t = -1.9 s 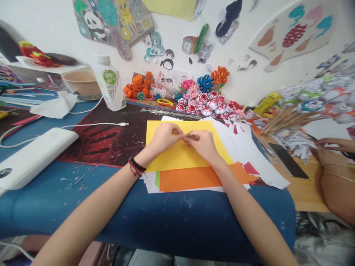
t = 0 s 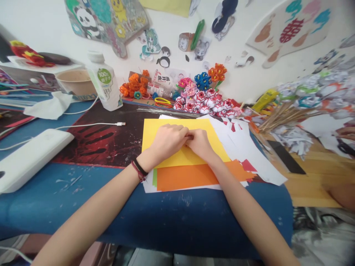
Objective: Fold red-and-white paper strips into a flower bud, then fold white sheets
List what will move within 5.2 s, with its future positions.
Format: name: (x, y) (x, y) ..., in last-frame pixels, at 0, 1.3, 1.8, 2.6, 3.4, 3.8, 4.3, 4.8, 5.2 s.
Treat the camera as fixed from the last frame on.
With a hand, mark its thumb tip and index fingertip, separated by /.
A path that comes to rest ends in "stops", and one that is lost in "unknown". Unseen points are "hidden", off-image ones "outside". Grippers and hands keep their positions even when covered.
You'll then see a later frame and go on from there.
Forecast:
left hand: (186, 136)/(182, 137) (184, 134)/(185, 138) (183, 135)/(185, 138) (181, 136)/(182, 139) (180, 135)/(176, 132) (185, 135)/(181, 137) stops
right hand: (187, 141)/(182, 142) (188, 138)/(188, 143) (187, 138)/(188, 142) (188, 140)/(187, 143) (180, 137)/(180, 140) (183, 139)/(181, 140) stops

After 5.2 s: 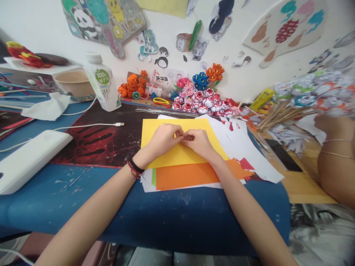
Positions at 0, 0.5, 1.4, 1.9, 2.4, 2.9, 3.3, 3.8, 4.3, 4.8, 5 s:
thin silver wire ties: (183, 136) (184, 136) (184, 135) (184, 135) (184, 135) (185, 135) (185, 134) (183, 129) (185, 125) (188, 128) (186, 128)
left hand: (181, 137)/(181, 138) (180, 137)/(181, 138) (181, 136)/(181, 137) (183, 137)/(181, 138) (181, 136)/(182, 137) (186, 134)/(182, 137) (185, 133)/(183, 134) (184, 129)/(181, 130) (187, 124)/(180, 126) (189, 128)/(184, 129) (187, 128)/(182, 129)
right hand: (181, 140)/(180, 140) (181, 140)/(180, 140) (181, 140)/(179, 139) (183, 141)/(179, 140) (183, 141)/(178, 139) (184, 140)/(180, 139) (183, 137)/(181, 138) (186, 129)/(186, 132) (193, 125)/(188, 128) (193, 128)/(189, 132) (191, 128)/(188, 131)

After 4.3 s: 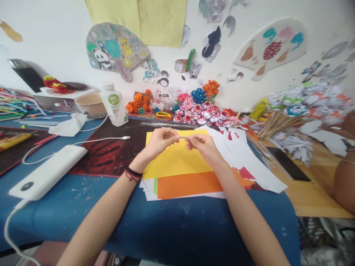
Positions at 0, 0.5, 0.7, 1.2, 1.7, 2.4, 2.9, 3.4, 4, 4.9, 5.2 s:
thin silver wire ties: (183, 137) (185, 140) (184, 140) (185, 139) (186, 139) (186, 138) (187, 140) (187, 138) (183, 138) (142, 129) (141, 132)
left hand: (184, 137)/(179, 138) (186, 141)/(182, 141) (184, 140)/(181, 141) (184, 139)/(181, 140) (186, 140)/(182, 141) (185, 138)/(181, 140) (188, 141)/(184, 141) (186, 139)/(182, 140) (183, 139)/(179, 140) (140, 129)/(140, 132) (138, 131)/(139, 134)

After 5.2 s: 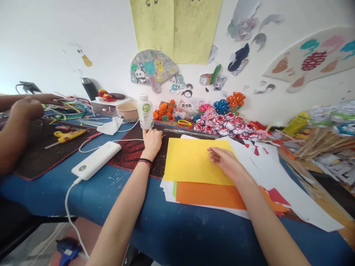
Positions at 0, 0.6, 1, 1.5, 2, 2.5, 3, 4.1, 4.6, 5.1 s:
yellow paper sheet: (200, 160) (200, 160) (200, 160) (200, 160) (200, 160) (202, 160) (203, 160) (211, 154) stops
left hand: (162, 135)/(162, 138) (152, 124)/(154, 123) (197, 123)/(198, 125) (228, 129)/(230, 132) (219, 145)/(222, 143) (181, 142)/(179, 139) (183, 148)/(179, 141) (174, 141)/(175, 143) (175, 142)/(174, 145) (174, 143)/(173, 146)
right hand: (212, 148)/(208, 151) (216, 146)/(222, 153) (220, 143)/(222, 151) (233, 136)/(233, 143) (259, 144)/(256, 145) (236, 148)/(236, 144) (232, 149)/(236, 142) (195, 170)/(194, 156) (213, 174)/(204, 170) (187, 201)/(187, 180)

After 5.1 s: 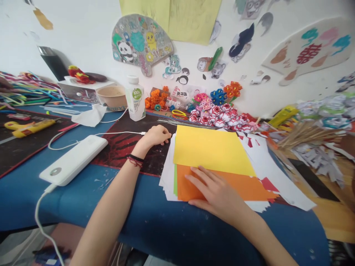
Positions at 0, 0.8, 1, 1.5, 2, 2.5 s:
left hand: (170, 136)/(170, 139) (169, 136)/(167, 140) (170, 134)/(168, 139) (175, 134)/(172, 139) (162, 112)/(163, 116) (175, 136)/(172, 138)
right hand: (190, 199)/(188, 176) (169, 179)/(172, 178) (177, 177)/(173, 181) (169, 180)/(173, 171) (173, 168)/(174, 172) (178, 134)/(177, 136)

